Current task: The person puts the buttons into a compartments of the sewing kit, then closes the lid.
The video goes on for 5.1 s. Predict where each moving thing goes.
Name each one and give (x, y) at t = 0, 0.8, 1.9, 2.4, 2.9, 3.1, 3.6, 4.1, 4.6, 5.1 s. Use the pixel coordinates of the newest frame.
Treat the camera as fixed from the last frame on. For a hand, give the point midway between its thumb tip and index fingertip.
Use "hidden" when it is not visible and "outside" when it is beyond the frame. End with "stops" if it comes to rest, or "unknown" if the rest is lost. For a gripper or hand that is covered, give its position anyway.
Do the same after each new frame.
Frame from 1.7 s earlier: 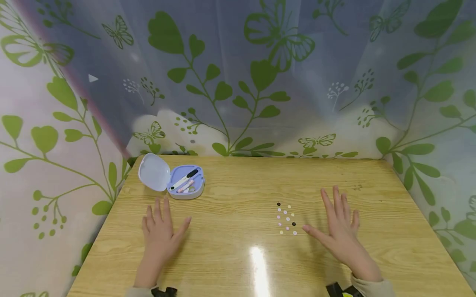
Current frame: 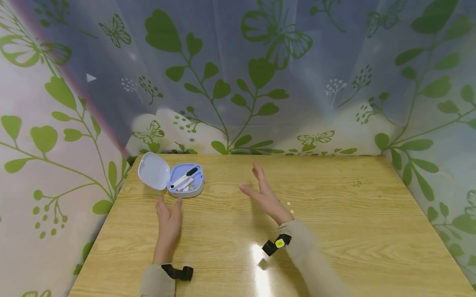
light purple sewing kit case with hinged lid: (180, 179) (180, 179) (182, 180) (186, 183) (191, 186) (191, 186) (192, 188) (195, 189) (203, 192) (215, 196)
left hand: (172, 194) (174, 190) (180, 185) (184, 188) (187, 191) (188, 193) (188, 194) (190, 194) (197, 197) (210, 199)
right hand: (248, 171) (215, 174) (202, 178) (207, 185) (211, 191) (211, 192) (214, 186) (216, 181) (222, 187) (234, 193)

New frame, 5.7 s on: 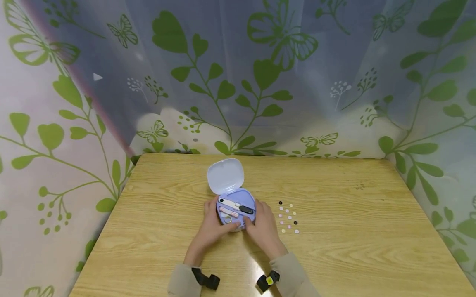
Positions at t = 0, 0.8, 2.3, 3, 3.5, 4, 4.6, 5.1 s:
light purple sewing kit case with hinged lid: (234, 203) (248, 211) (253, 213) stops
left hand: (231, 205) (245, 215) stops
right hand: (250, 205) (259, 217) (285, 195) (279, 197) (278, 199) (278, 200) (278, 201) (278, 196)

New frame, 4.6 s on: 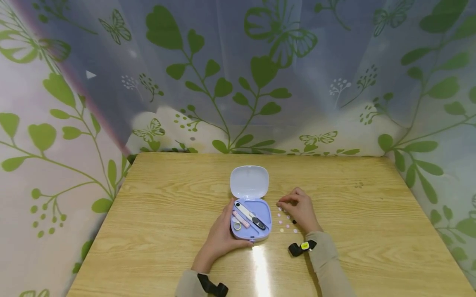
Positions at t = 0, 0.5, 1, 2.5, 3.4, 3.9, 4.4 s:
small black button: (278, 202) (278, 198) (270, 195) (251, 204) stops
right hand: (277, 200) (276, 196) (269, 193) (251, 202) (265, 192) (280, 192) (287, 197)

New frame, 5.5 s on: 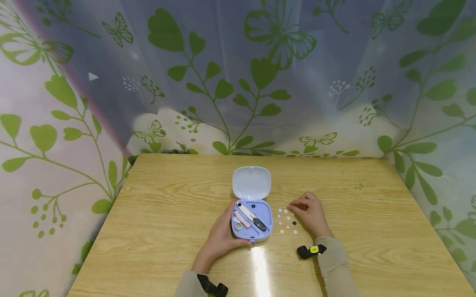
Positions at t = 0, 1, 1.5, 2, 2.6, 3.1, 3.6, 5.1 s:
small pale yellow button: (289, 205) (287, 202) (281, 198) (271, 197) (260, 201) (256, 206) stops
right hand: (286, 203) (285, 199) (279, 196) (269, 196) (260, 200) (255, 205) (254, 204) (271, 195)

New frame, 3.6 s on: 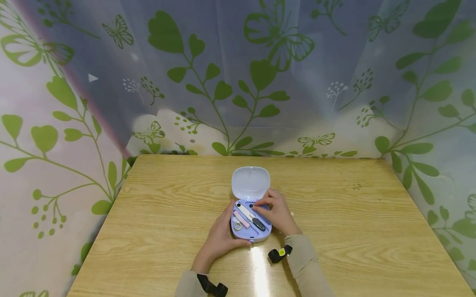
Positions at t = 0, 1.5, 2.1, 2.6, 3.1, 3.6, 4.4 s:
right hand: (253, 204) (270, 196) (278, 200) (277, 205) (276, 206) (276, 207) (276, 202)

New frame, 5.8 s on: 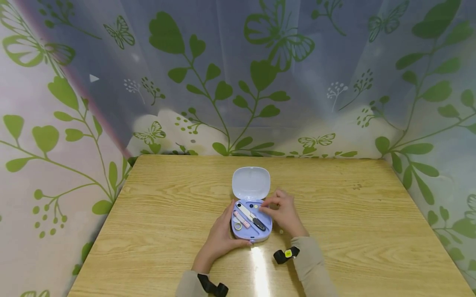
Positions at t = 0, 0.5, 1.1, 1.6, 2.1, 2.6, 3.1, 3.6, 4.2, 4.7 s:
right hand: (259, 205) (258, 205) (259, 202) (267, 197) (278, 197) (286, 200) (291, 204) (290, 207) (290, 210) (289, 211)

